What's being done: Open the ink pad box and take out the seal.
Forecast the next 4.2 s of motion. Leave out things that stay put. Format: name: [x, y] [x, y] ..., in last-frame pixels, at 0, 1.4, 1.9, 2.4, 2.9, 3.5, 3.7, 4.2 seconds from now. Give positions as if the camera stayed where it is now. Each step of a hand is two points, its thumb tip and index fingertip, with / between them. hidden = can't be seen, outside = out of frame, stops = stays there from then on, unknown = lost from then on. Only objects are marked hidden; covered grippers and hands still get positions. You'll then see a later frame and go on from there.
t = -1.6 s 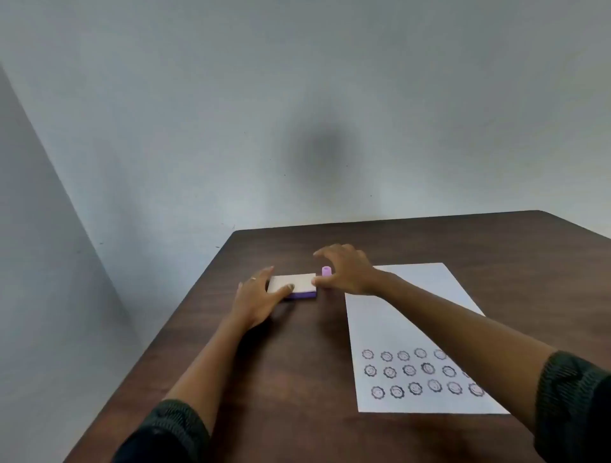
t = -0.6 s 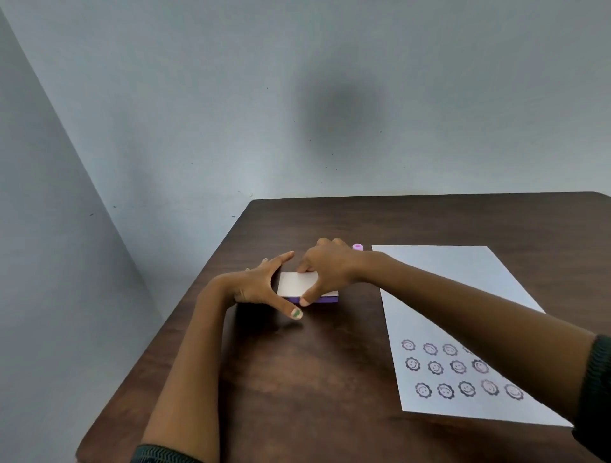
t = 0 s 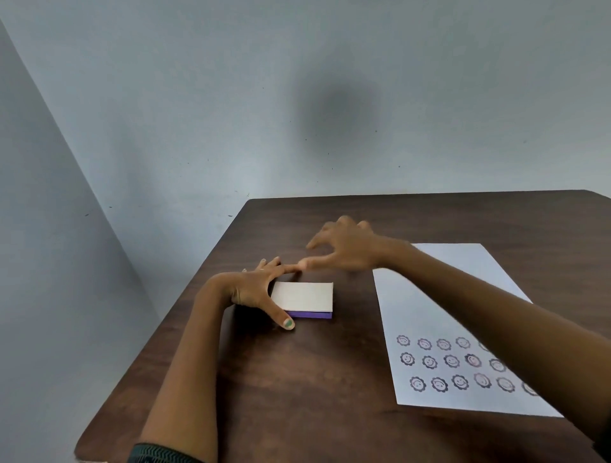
purple ink pad box with white lid: [303, 299] [306, 294] [304, 298] [306, 286] [308, 286] [306, 293] stops
small pink seal stamp: [354, 299] [354, 299] [354, 299] [354, 299] [354, 299] [355, 294] [360, 281] [380, 250]
left hand: [291, 327]/[301, 266] [296, 318]/[300, 281] [293, 321]/[303, 281] [296, 319]/[291, 263] [295, 315]/[288, 257] [320, 287]/[303, 233] [332, 282]/[320, 238] [374, 261]/[367, 242]
right hand: [300, 263]/[306, 246] [318, 303]/[313, 268] [316, 299]/[312, 277] [319, 247]/[316, 258] [312, 245]/[310, 249] [338, 291]/[345, 281] [346, 280]/[347, 272] [380, 237]/[367, 245]

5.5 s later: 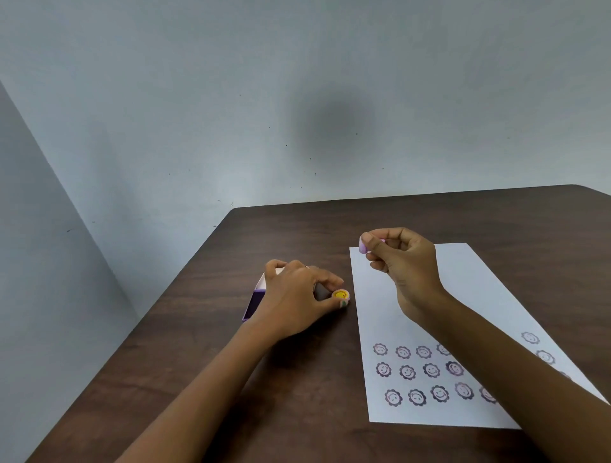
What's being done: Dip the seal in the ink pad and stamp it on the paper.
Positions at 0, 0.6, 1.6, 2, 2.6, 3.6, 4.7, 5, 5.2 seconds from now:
purple ink pad box with white lid: [256, 302] [256, 302] [243, 319] [241, 321] [239, 317] [252, 314] [250, 314] [254, 312] [261, 312]
small pink seal stamp: [367, 245] [339, 259] [260, 288] [257, 291] stops
left hand: [348, 291]/[342, 278] [263, 315]/[266, 275] [252, 324]/[259, 284] stops
right hand: [364, 233]/[367, 233] [334, 256]/[343, 239] [255, 284]/[255, 274] [249, 290]/[250, 284] [270, 295]/[255, 286] [277, 294]/[253, 279] [268, 298]/[253, 288] [259, 295]/[252, 284] [253, 291]/[252, 285]

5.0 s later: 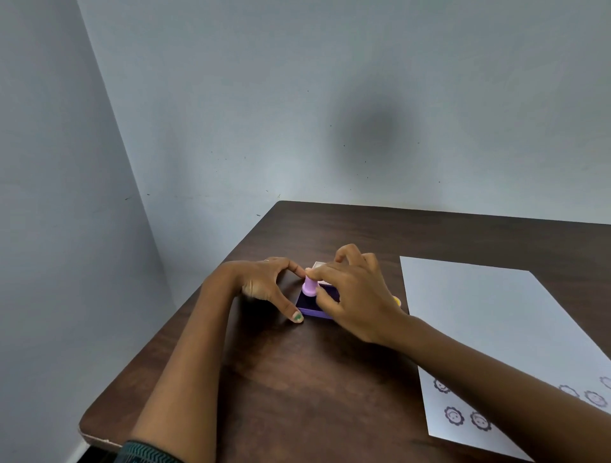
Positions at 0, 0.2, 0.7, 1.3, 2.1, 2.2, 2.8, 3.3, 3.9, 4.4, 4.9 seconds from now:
purple ink pad box with white lid: [311, 303] [316, 304] [320, 304] [336, 290] stops
small pink seal stamp: [310, 285] [309, 286] [310, 284] [419, 239] [512, 299] [509, 303] [560, 324] [574, 353] [571, 361] [563, 361] [560, 364]
left hand: [301, 316]/[309, 275] [302, 317]/[308, 275] [302, 317]/[309, 274] [314, 305]/[312, 261] [483, 361]/[471, 295] [479, 378]/[466, 303] [443, 375]/[441, 303] [448, 375]/[442, 301] [446, 374]/[439, 300] [444, 373]/[442, 302] [444, 371]/[437, 301]
right hand: [315, 287]/[307, 275] [308, 282]/[306, 276] [308, 278]/[303, 271] [432, 238]/[423, 231] [517, 294]/[504, 278] [514, 299]/[500, 284] [571, 323]/[554, 302] [593, 357]/[564, 330] [589, 364]/[557, 337] [573, 366]/[554, 340] [567, 367]/[548, 341]

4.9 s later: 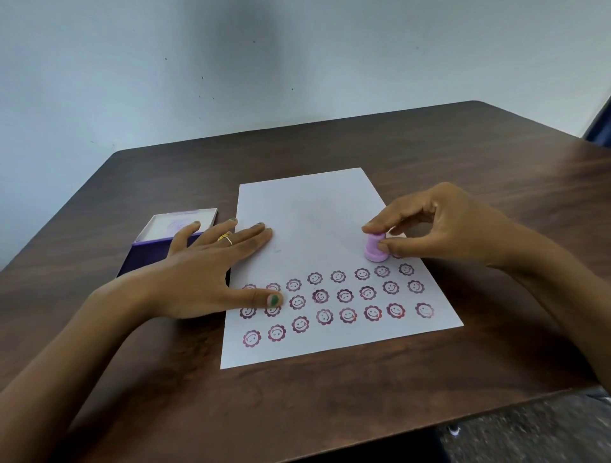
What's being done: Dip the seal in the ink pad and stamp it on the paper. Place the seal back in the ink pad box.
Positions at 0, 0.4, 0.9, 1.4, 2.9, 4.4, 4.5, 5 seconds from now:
small pink seal stamp: [376, 246] [378, 249] [379, 250] [379, 249] [379, 248] [285, 177] [282, 177] [272, 184]
round stamp cap with yellow smiley: hidden hidden hidden hidden hidden [223, 236] [223, 236] [237, 193]
left hand: [273, 293]/[275, 221] [273, 297]/[276, 221] [275, 298]/[276, 223] [275, 297]/[277, 222] [276, 300]/[274, 225] [233, 232]/[237, 220] [233, 233]/[237, 223] [240, 193]/[246, 184]
right hand: [382, 247]/[365, 228] [405, 250]/[369, 225] [410, 237]/[370, 226] [415, 244]/[371, 225] [376, 253]/[369, 245] [285, 165]/[280, 161] [284, 166]/[278, 161] [275, 169]/[269, 166]

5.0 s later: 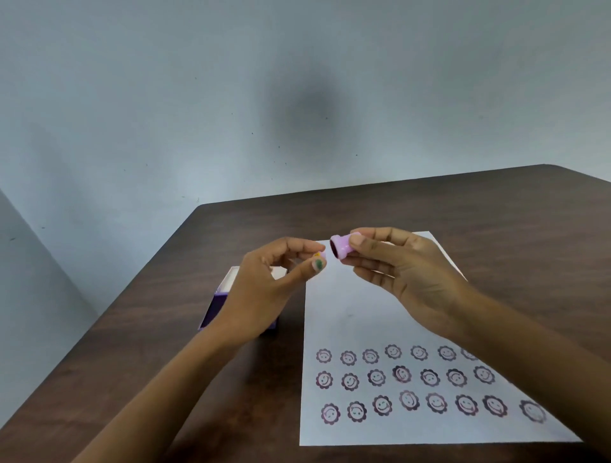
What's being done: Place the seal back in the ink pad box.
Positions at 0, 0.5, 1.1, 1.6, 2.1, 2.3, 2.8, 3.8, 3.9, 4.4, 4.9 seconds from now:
purple ink pad box with white lid: [220, 299] [220, 299] [220, 299] [220, 299] [220, 299] [220, 299] [220, 299] [228, 306] [231, 304] [230, 300] [210, 297]
small pink seal stamp: [343, 246] [334, 249] [335, 250] [335, 253] [330, 276] [334, 283] [365, 284] [311, 307] stops
left hand: [324, 259]/[326, 249] [313, 245]/[322, 236] [314, 252]/[319, 238] [319, 258]/[320, 241] [262, 257]/[255, 237] [249, 276]/[235, 253] [250, 306]/[233, 263] [243, 334]/[236, 252] [243, 334]/[235, 250] [246, 328]/[231, 244] [235, 319]/[195, 221]
right hand: [358, 239]/[347, 233] [348, 246]/[338, 234] [344, 251]/[340, 237] [339, 253]/[342, 240] [332, 268]/[335, 257] [334, 277]/[338, 268] [369, 282]/[364, 270] [269, 264]/[272, 256] [266, 263]/[267, 254] [262, 257]/[256, 257] [242, 254]/[233, 252]

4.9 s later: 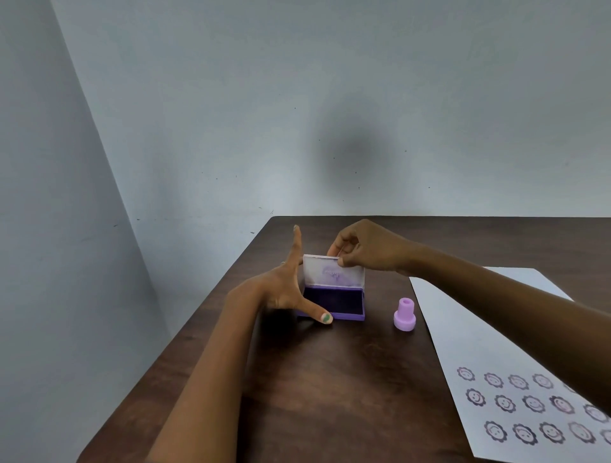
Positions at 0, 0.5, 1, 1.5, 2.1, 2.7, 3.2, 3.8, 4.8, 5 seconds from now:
purple ink pad box with white lid: [333, 290] [330, 303] [332, 302] [332, 301] [341, 294] [356, 271] [351, 260] [350, 273] [349, 258] [349, 258]
small pink seal stamp: [405, 315] [405, 315] [405, 315] [405, 315] [405, 315] [405, 315] [405, 315] hidden [392, 263] [392, 264]
left hand: [330, 319]/[297, 227] [317, 318]/[314, 277] [318, 316]/[322, 283] [322, 314]/[325, 281] [345, 310]/[344, 273] [369, 304]/[355, 260] [418, 329]/[375, 279] [398, 328]/[358, 282] [390, 290]/[360, 262] [391, 289]/[361, 264]
right hand: [340, 261]/[330, 258] [334, 299]/[323, 293] [337, 320]/[330, 284] [341, 312]/[336, 285] [348, 309]/[339, 281] [364, 276]/[347, 260] [416, 302]/[389, 280] [408, 295]/[402, 305] [394, 246]/[389, 255] [391, 252]/[391, 249]

